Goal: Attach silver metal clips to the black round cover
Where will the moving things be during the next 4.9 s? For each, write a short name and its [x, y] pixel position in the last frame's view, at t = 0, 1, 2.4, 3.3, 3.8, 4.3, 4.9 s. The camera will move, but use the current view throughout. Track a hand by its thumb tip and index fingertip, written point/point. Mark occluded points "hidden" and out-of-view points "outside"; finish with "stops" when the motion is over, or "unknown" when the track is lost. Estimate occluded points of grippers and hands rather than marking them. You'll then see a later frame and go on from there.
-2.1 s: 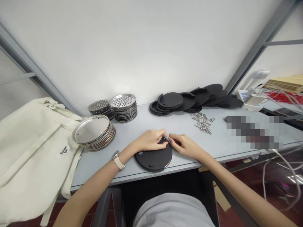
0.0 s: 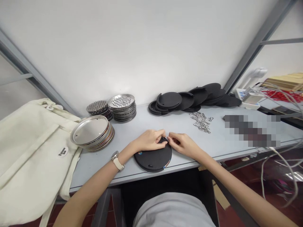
cream fabric backpack: [35, 158] [35, 158] [35, 158] [18, 164] [23, 162] [33, 159] [33, 159]
left hand: [166, 144]/[162, 141] [166, 143]/[163, 141] [166, 143]/[162, 142] [37, 198]/[59, 176] unknown

